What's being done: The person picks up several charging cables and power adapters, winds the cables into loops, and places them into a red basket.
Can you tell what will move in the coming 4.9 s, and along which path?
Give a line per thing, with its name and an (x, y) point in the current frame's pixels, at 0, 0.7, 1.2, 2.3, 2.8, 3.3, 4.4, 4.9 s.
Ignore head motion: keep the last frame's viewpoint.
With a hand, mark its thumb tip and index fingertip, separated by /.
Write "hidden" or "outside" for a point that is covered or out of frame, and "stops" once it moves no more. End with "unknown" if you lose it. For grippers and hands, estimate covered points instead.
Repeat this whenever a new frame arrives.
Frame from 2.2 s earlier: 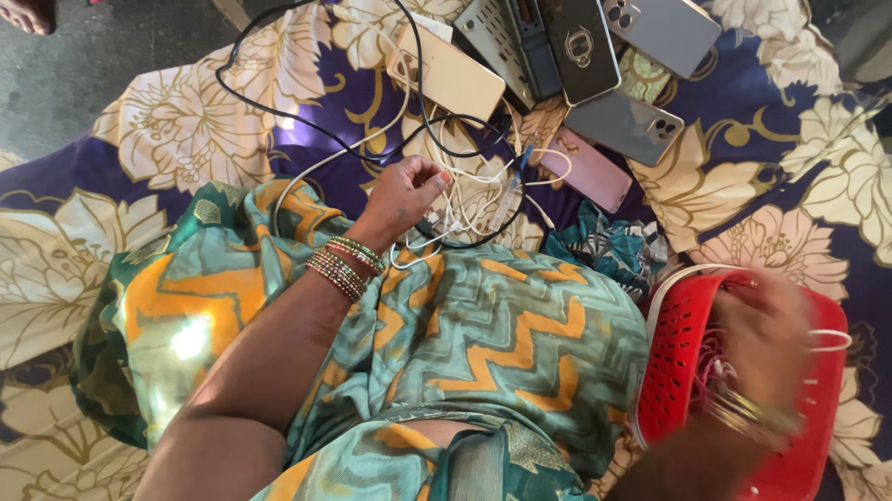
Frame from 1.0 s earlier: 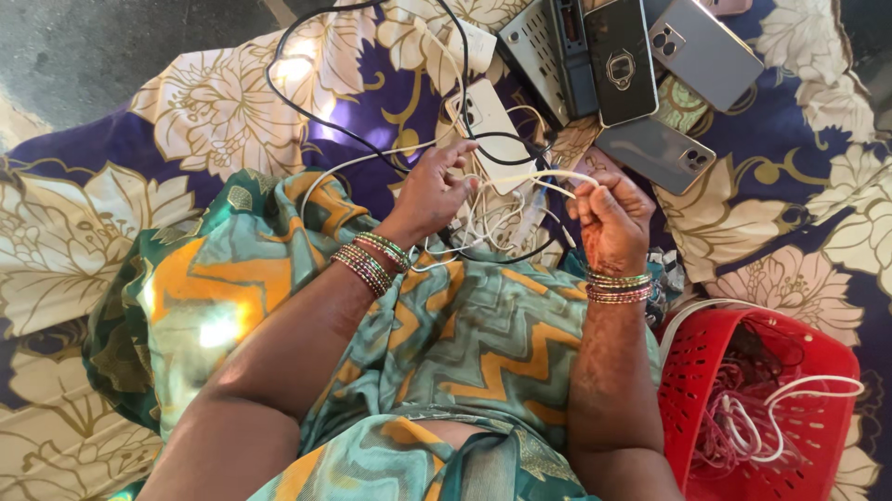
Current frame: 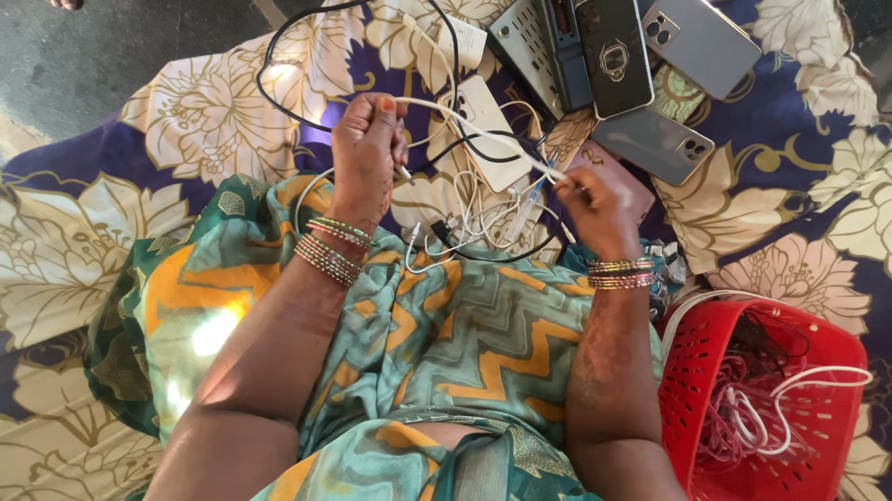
white charging cable: (474, 129) (549, 138) (521, 138) (455, 166) (477, 179) (502, 183) (487, 162) (508, 163)
left hand: (389, 99)/(400, 111) (438, 130)/(444, 136) (469, 172)/(471, 176) (410, 113)/(417, 116) (466, 176)/(456, 171) (488, 203)/(488, 226) (461, 166)/(465, 137) (471, 183)/(474, 186)
right hand: (559, 190)/(562, 181) (647, 190)/(654, 181) (559, 177)/(590, 133) (464, 204)/(461, 177) (461, 217)/(463, 202) (512, 183)/(508, 182) (459, 223)/(460, 224) (562, 184)/(620, 127)

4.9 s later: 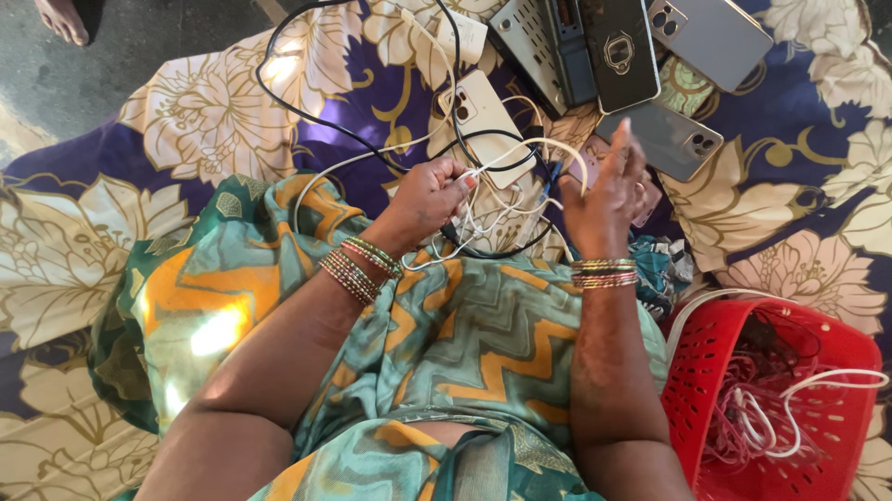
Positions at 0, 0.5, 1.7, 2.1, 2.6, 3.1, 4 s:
white charging cable: (513, 160) (496, 183) (516, 204) (436, 123) (465, 173) (504, 201) (456, 173)
left hand: (476, 180)/(478, 183) (483, 174)/(488, 190) (497, 194)/(503, 214) (374, 84)/(394, 94) (465, 168)/(459, 161) (483, 189)/(485, 208) (458, 156)/(445, 132)
right hand: (568, 181)/(628, 123) (508, 182)/(497, 143) (551, 177)/(539, 175) (516, 191)/(509, 189) (470, 231)/(473, 231) (528, 182)/(526, 184) (456, 248)/(457, 244)

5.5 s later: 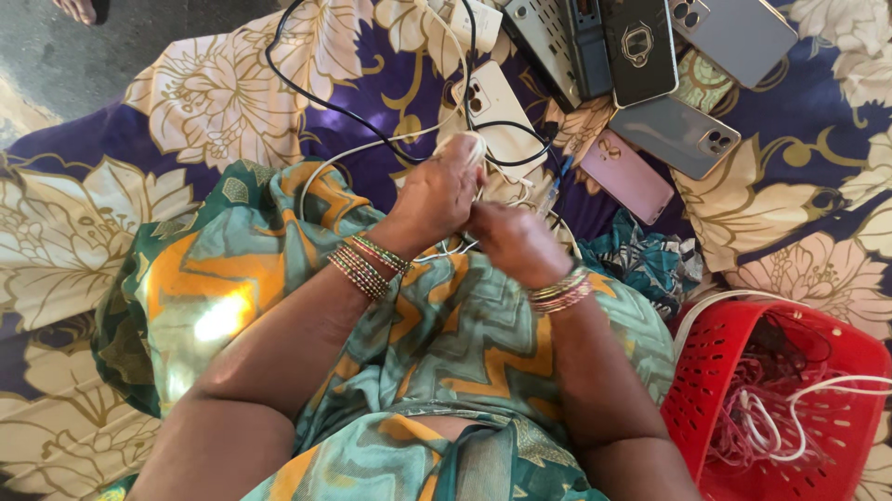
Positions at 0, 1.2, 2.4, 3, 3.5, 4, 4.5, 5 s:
white charging cable: (477, 164) (488, 178) (487, 193) (482, 195) (492, 226) (846, 361) (797, 373) (761, 358)
left hand: (474, 170)/(479, 150) (486, 168)/(490, 176) (498, 178)/(491, 148) (481, 167)/(487, 170) (489, 169)/(496, 176) (446, 116)/(453, 125) (457, 129)/(458, 134) (458, 132)/(456, 137)
right hand: (471, 224)/(471, 221) (497, 184)/(481, 180) (500, 179)/(498, 160) (486, 203)/(496, 167) (520, 192)/(514, 180) (854, 372)/(857, 374) (824, 336)/(849, 324) (495, 237)/(493, 220)

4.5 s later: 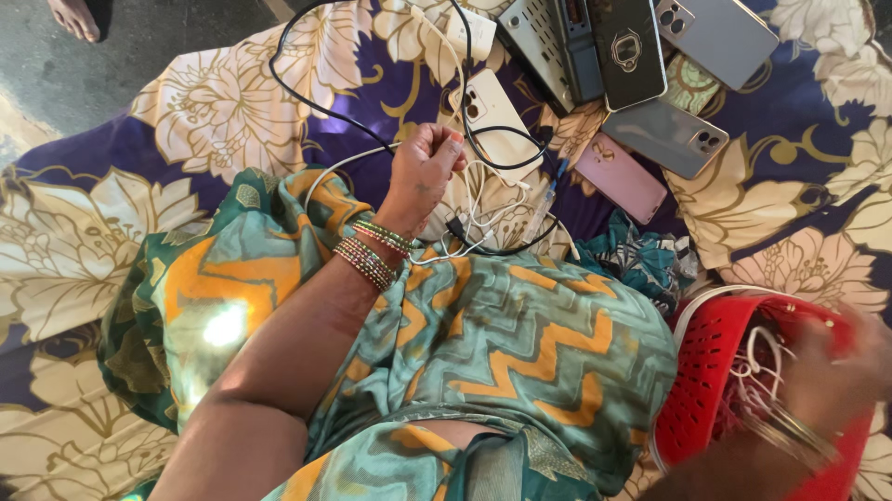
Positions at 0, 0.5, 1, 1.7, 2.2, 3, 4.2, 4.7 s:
white charging cable: (794, 362) (753, 341) stops
black cable: (383, 138) (383, 138) (383, 138) (458, 119) (489, 88) (482, 126) (454, 144) (478, 159)
left hand: (459, 137)/(460, 142) (460, 140)/(458, 145) (461, 141)/(459, 146) (448, 137)/(448, 140) (444, 132)/(443, 132) (485, 157)/(496, 133) (473, 155)/(494, 167) (529, 229)/(506, 269)
right hand: (819, 328)/(842, 316) (496, 242)/(494, 224) (450, 217)/(465, 199) (534, 164)/(534, 146) (578, 120)/(581, 120) (541, 152)/(529, 145) (492, 170)/(497, 161) (483, 179)/(478, 154)

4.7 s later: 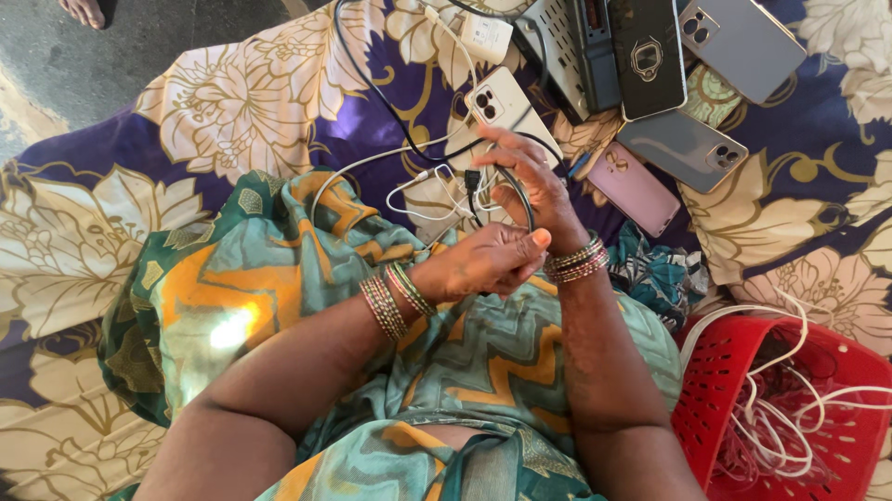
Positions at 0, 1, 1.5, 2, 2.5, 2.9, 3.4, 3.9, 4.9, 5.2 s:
black cable: (488, 167) (449, 139) (455, 157) (500, 204) (472, 143) (441, 157) (429, 129) (434, 142) (502, 210) (501, 225)
left hand: (538, 237)/(513, 276) (463, 128)/(454, 136) (492, 163)/(470, 169) (525, 244)/(498, 255) (444, 132)/(454, 183) (409, 110)/(437, 139) (468, 145)/(456, 110) (456, 127)/(463, 105) (514, 247)/(492, 257) (487, 251)/(474, 275)
right hand: (491, 184)/(487, 158) (464, 218)/(463, 209) (489, 219)/(494, 211) (520, 197)/(520, 187) (527, 156)/(520, 147) (474, 188)/(476, 143) (459, 225)/(464, 216) (461, 231)/(463, 215) (524, 186)/(532, 181) (541, 163)/(534, 167)

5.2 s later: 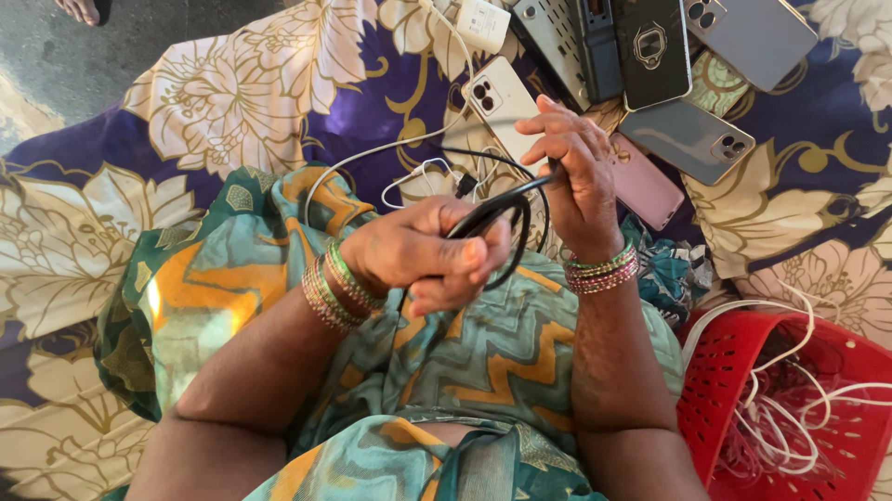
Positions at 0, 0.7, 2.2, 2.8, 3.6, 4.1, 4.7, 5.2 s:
black cable: (495, 223) (506, 226) (441, 143) (445, 153) (498, 265) (453, 190) (331, 118) (422, 146)
left hand: (483, 249)/(470, 273) (515, 261)/(510, 278) (490, 170)/(486, 152) (486, 174)/(445, 148) (508, 249)/(493, 284) (430, 155)/(464, 178) (319, 67)/(337, 80) (465, 165)/(453, 157)
right hand: (539, 158)/(532, 162) (527, 174)/(561, 106) (491, 197)/(495, 183) (509, 226)/(519, 213) (506, 184)/(493, 184) (456, 226)/(430, 201) (442, 233)/(456, 226) (500, 219)/(514, 219)

